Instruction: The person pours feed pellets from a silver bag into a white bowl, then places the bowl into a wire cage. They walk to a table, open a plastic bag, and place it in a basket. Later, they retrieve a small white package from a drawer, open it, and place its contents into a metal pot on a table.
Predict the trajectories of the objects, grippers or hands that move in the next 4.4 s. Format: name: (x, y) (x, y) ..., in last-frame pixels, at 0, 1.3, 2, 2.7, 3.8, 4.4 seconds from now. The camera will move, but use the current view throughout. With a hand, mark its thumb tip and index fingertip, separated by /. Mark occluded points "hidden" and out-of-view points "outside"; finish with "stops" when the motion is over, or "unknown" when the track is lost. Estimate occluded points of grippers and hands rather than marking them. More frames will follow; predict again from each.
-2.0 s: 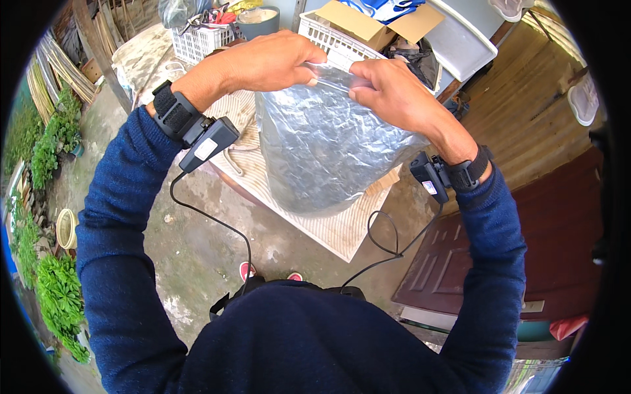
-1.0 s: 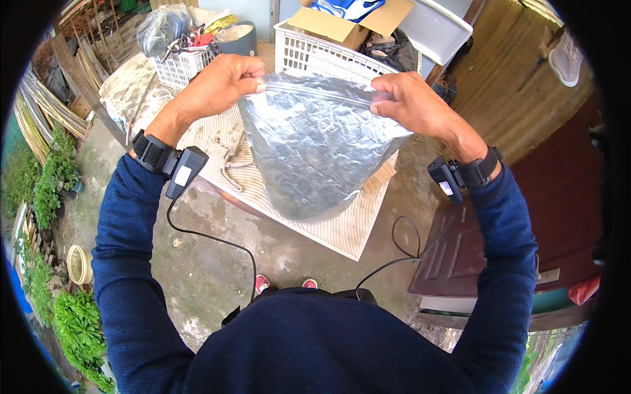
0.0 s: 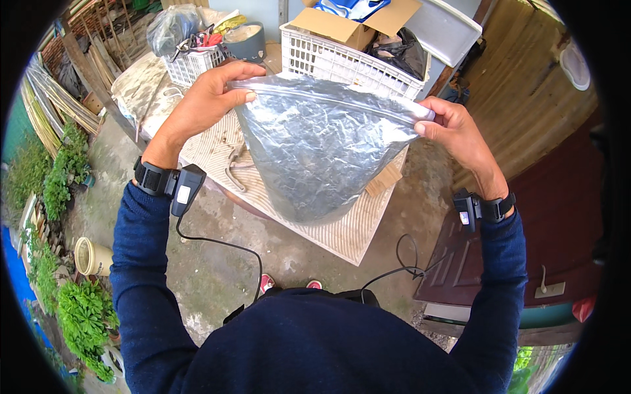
silver foil zip bag: (318, 146) (322, 152) (321, 144) (235, 82) (166, 79) (183, 79)
left hand: (254, 89)/(256, 86) (322, 104)/(322, 95) (255, 101)/(252, 100) (114, 218)/(119, 216) (95, 205)/(98, 205) (114, 116)/(114, 101)
right hand: (415, 127)/(411, 120) (408, 122)/(404, 115) (383, 153)/(372, 139) (273, 5)/(277, 6) (177, 77)/(181, 75) (189, 86)/(194, 84)

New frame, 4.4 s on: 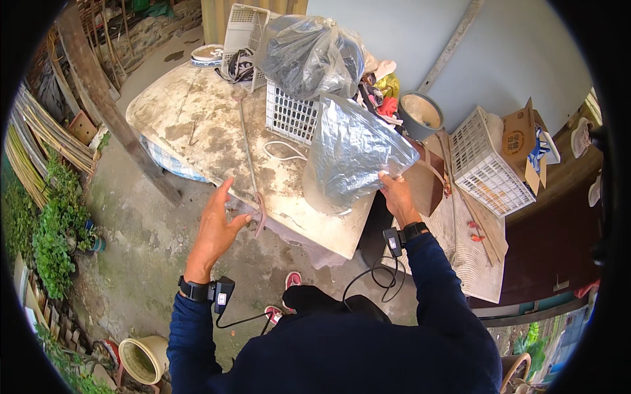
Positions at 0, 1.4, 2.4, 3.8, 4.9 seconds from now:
silver foil zip bag: (353, 153) (358, 140) (358, 140) (343, 127) (337, 42)
knotted clear plastic bag with blue and dark contents: (311, 57) (315, 53) (317, 63) (222, 55) (164, 85)
left hand: (246, 217)/(231, 181) (313, 66)/(314, 50) (329, 37)/(329, 15) outside (127, 26)/(135, 29)
right hand: (379, 173)/(381, 168) (377, 186)/(377, 181) (374, 188)/(376, 182) (362, 166)/(359, 170) (386, 16)/(386, 20)

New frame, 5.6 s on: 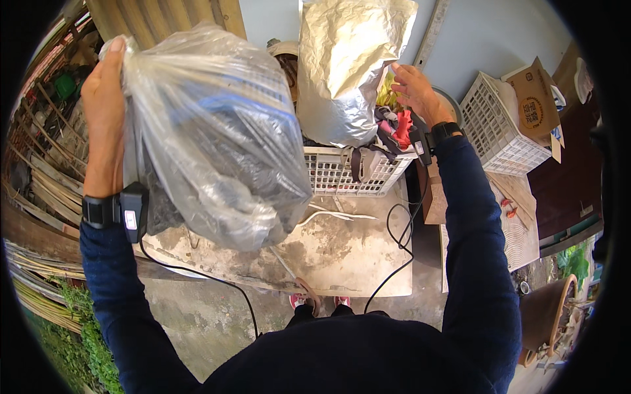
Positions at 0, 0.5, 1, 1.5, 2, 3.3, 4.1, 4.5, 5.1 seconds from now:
silver foil zip bag: (347, 67) (363, 65) stops
knotted clear plastic bag with blue and dark contents: (215, 138) (295, 93) (301, 86) (305, 109) (297, 101) (285, 83) (277, 99) stops
left hand: (118, 42)/(135, 49) (256, 14)/(247, 25) (252, 5)/(245, 19) (273, 49)/(256, 39) (260, 33)/(244, 40) (284, 81)/(252, 49) (257, 166)/(232, 134) (281, 277)/(281, 267) (310, 291)/(307, 285)
right hand: (393, 64)/(397, 70) (372, 127)/(373, 117) (366, 133)/(372, 100) (364, 139)/(371, 109) (318, 164)/(352, 121) (353, 119)/(365, 85) (393, 196)/(396, 186) (406, 305)/(406, 306) (414, 347)/(410, 349)

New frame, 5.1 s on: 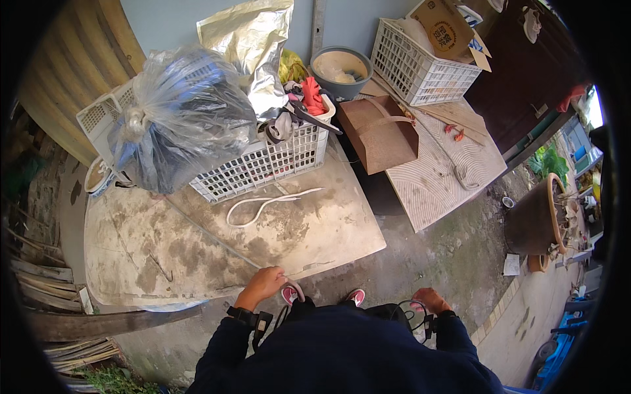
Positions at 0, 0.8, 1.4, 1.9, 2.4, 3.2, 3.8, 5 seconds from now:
left hand: (287, 279)/(282, 275) (358, 278)/(352, 272) (357, 278)/(352, 278) (385, 263)/(382, 264) (441, 276)/(437, 274) (503, 281)/(499, 280) (508, 274)/(506, 275) (546, 279)/(544, 278)
right hand: (417, 296)/(414, 299) (430, 328)/(426, 331) (423, 392)/(422, 393) outside/(403, 393) (425, 387)/(420, 388) (460, 377)/(459, 377) (498, 368)/(498, 367) (562, 296)/(561, 296)

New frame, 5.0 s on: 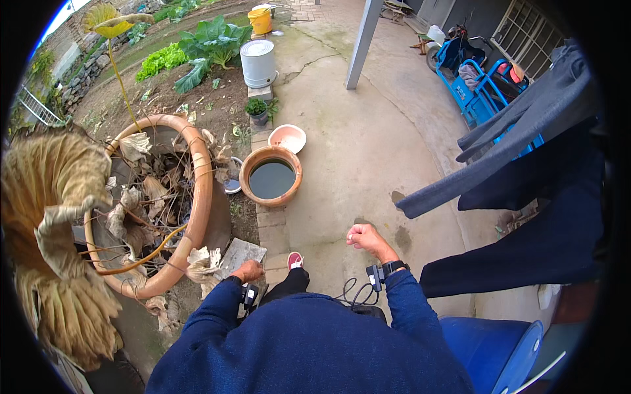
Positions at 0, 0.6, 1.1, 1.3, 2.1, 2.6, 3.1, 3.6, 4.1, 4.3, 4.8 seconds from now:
left hand: (263, 272)/(260, 274) (265, 176)/(263, 181) (275, 153)/(273, 156) (284, 96)/(282, 100) (273, 73)/(273, 77) (282, 21)/(281, 22) (291, 21)/(290, 22) (326, 3)/(324, 4) (335, 1)/(334, 2) (337, 4)/(336, 4) outside
right hand: (350, 236)/(348, 239) (371, 132)/(372, 132) (359, 75)/(358, 77) (354, 59)/(355, 60) (341, 29)/(341, 30) (360, 32)/(361, 34) (371, 21)/(372, 23) (372, 18)/(372, 20) (388, 17)/(388, 18) (393, 16)/(393, 17) (400, 12)/(401, 13)

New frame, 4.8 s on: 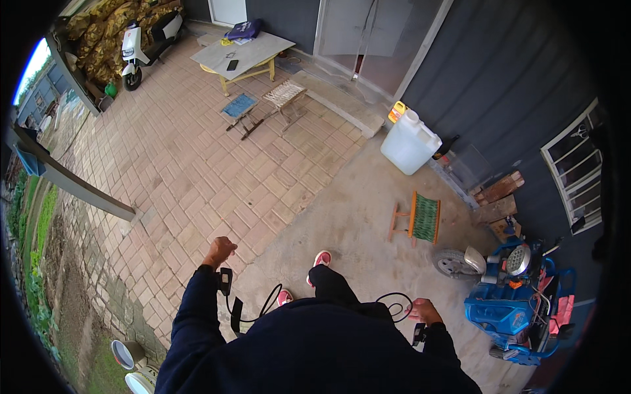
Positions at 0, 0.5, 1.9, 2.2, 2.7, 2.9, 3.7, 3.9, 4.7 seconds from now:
striped mesh curtain panel: (342, 34) (342, 34) outside outside (272, 8) (281, 21) hidden hidden hidden
striped mesh curtain panel: (394, 44) (394, 44) outside (433, 4) (445, 16) (443, 12) outside outside hidden
white door with metal handle: hidden hidden (329, 16) (329, 16) (329, 16) (329, 16) (329, 16) (329, 16) outside
left hand: (234, 250)/(232, 252) (234, 203)/(234, 207) (364, 15)/(357, 8) (333, 3)/outside (287, 24)/(279, 22) (292, 44)/(289, 43) (376, 18)/(374, 20) (386, 24)/(385, 23) (406, 24)/(404, 25)
right hand: (409, 306)/(410, 306) (423, 190)/(420, 193) (392, 20)/(394, 24) (419, 18)/(428, 24) (434, 48)/(438, 50) (433, 56)/(436, 59) (409, 58)/(410, 65) (409, 59)/(409, 66) (446, 56)/(446, 60)

